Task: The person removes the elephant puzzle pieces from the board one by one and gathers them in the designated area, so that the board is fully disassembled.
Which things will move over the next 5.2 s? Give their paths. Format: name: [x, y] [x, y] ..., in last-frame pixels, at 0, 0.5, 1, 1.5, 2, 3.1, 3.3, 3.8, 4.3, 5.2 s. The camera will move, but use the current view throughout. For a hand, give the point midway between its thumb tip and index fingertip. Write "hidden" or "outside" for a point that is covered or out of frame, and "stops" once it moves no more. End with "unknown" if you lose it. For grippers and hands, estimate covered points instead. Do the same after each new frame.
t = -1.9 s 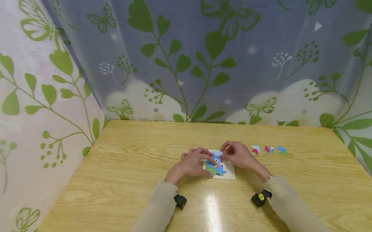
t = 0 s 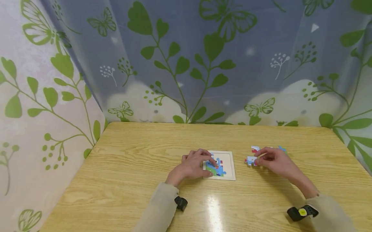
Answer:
pale blue puzzle piece with red tabs: [251, 161] [258, 163] [258, 163] [258, 163] hidden [260, 162] stops
right hand: [251, 156] [258, 159] [257, 159] [257, 158] [242, 157] [220, 161] [220, 161] [220, 162] [219, 161] [217, 159]

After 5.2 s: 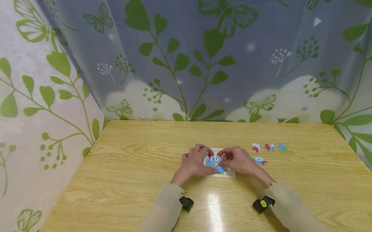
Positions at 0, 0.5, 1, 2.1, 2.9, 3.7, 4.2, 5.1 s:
blue puzzle piece with elephant eye: [217, 161] [218, 161] [217, 161] [218, 160] [218, 160] [221, 160] [239, 161] [269, 164]
left hand: [214, 160] [213, 162] [213, 163] [213, 163] [212, 163] [213, 163] [211, 166] [210, 167]
right hand: [217, 157] [217, 158] [217, 158] [217, 158] [217, 158] [221, 154] [237, 155] [265, 157]

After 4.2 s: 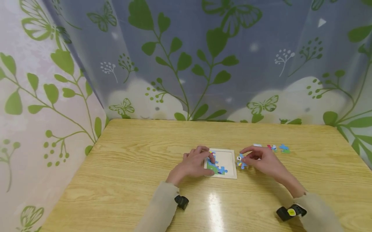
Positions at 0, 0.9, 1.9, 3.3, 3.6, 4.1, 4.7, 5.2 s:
blue puzzle piece with elephant eye: [241, 161] [271, 165] [276, 162] hidden hidden [277, 163] stops
right hand: [239, 155] [267, 158] [271, 156] [254, 157] [247, 159] [236, 161] [225, 165] [221, 167]

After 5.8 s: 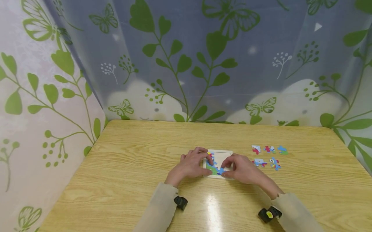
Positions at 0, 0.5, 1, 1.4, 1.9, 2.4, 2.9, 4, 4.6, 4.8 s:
blue and green puzzle piece with dark spot: [219, 171] [220, 170] [219, 170] [221, 169] [232, 169] [250, 167] [263, 166] [291, 165] stops
right hand: [220, 169] [221, 169] [221, 168] [223, 166] [234, 164] [250, 162] [264, 161] [289, 160] stops

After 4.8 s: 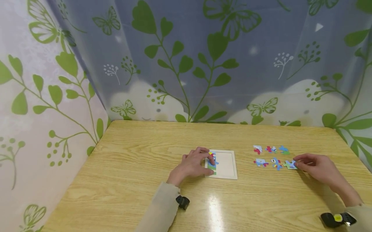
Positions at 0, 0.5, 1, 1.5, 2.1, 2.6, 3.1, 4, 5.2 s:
right hand: [289, 159] [288, 159] [279, 155] [256, 152] [231, 152] [219, 154] [216, 157] [214, 157] [215, 152]

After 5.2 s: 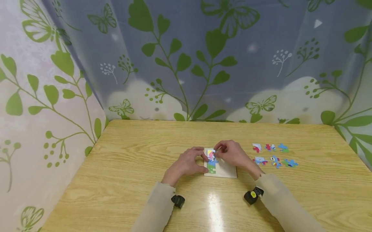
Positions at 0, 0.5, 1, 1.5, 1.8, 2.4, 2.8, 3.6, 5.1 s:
yellow and red corner puzzle piece: [211, 154] [211, 154] [220, 156] [237, 160] [246, 162] [259, 171] [261, 173] [261, 174] hidden
right hand: [214, 151] [213, 149] [222, 150] [238, 154] [246, 157] [257, 164] [260, 167] [259, 164] [218, 156]

